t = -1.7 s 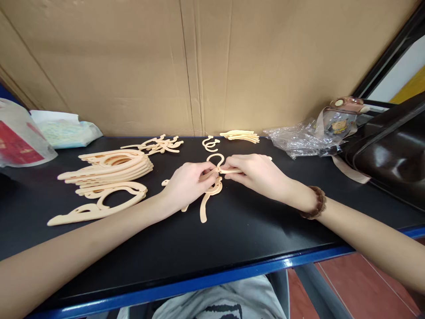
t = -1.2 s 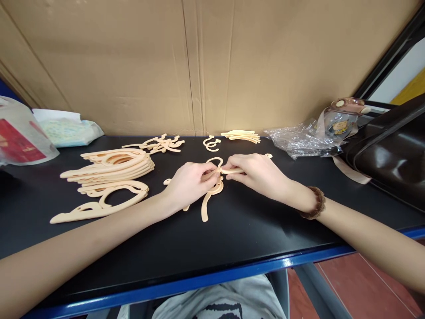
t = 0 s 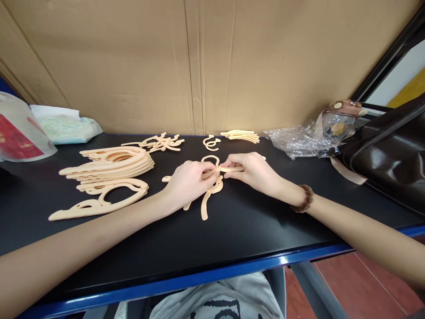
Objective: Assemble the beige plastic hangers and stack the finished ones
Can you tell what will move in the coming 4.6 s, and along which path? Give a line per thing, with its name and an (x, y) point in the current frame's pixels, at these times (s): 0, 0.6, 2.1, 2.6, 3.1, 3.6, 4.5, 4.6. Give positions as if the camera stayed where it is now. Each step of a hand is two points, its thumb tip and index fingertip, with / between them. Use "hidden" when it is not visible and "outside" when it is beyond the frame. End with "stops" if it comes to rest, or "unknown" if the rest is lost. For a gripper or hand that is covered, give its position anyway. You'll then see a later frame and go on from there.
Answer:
beige hanger body with hook: (220, 170) (220, 165) (243, 163) (255, 163) (247, 166) (244, 169) (241, 174) (241, 174)
beige curved hanger arm piece: (190, 203) (190, 203) (190, 203) (201, 178) (204, 165) (206, 170) (207, 175) (207, 175)
left hand: (217, 173)/(216, 180) (218, 169)/(220, 169) (220, 170)/(216, 162) (222, 180)/(212, 185) (206, 165)/(204, 174) (221, 174)/(202, 178) (216, 179)/(200, 184) (216, 179)/(200, 184)
right hand: (225, 172)/(225, 173) (226, 170)/(227, 170) (231, 163)/(232, 167) (239, 164)/(237, 159) (231, 171)/(236, 169) (231, 176)/(235, 171) (230, 181)/(233, 176) (230, 181)/(233, 177)

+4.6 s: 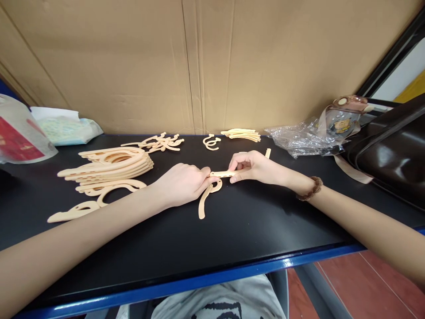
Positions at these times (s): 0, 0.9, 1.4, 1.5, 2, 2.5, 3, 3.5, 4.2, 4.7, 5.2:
beige hanger body with hook: (242, 174) (241, 176) (239, 170) (239, 168) (232, 171) (226, 169) (220, 171) (218, 170) (193, 182) (190, 182) (187, 181)
beige curved hanger arm piece: (207, 175) (205, 178) (211, 172) (213, 170) (221, 163) (212, 160) (204, 157) (197, 155) hidden hidden hidden
beige curved hanger arm piece: (205, 194) (205, 194) (205, 194) (205, 194) (205, 194) (205, 194) (205, 194) (206, 197) (254, 172) (257, 178) (258, 179)
left hand: (216, 179)/(200, 184) (216, 179)/(204, 181) (204, 169)/(210, 171) (198, 166)/(210, 168) (216, 165)/(220, 166) (206, 175)/(218, 172) (199, 164)/(206, 162) (209, 166)/(215, 165) (187, 169)/(205, 159) (220, 179)/(220, 173) (226, 183)/(222, 181)
right hand: (230, 181)/(233, 177) (229, 185)/(230, 180) (228, 177)/(231, 174) (230, 177)/(232, 173) (234, 177)/(237, 164) (233, 172)/(235, 160) (227, 175)/(222, 173) (218, 189)/(220, 192) (245, 171)/(246, 169) (252, 185)/(245, 175) (250, 184)/(246, 175)

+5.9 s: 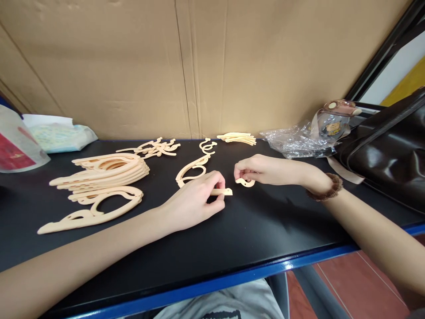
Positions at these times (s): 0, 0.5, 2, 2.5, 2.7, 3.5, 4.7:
beige hanger body with hook: (184, 182) (180, 182) (179, 183) (179, 184) (179, 186) (179, 186) (213, 177)
beige curved hanger arm piece: (200, 161) (196, 158) (183, 159) (186, 160) (187, 161) (184, 161) (181, 167)
beige curved hanger arm piece: (250, 183) (254, 183) (247, 193) (248, 193) (248, 193) (241, 187) (243, 161)
left hand: (219, 197)/(218, 196) (216, 195)/(212, 193) (228, 187)/(221, 182) (226, 189)/(220, 188) (228, 191)/(221, 191) (227, 194)/(223, 196) (211, 184)/(220, 173)
right hand: (247, 176)/(241, 184) (236, 169)/(240, 177) (236, 186)/(238, 188) (234, 194)/(235, 192) (233, 197)/(236, 194) (232, 198)/(237, 198) (254, 163)/(251, 170)

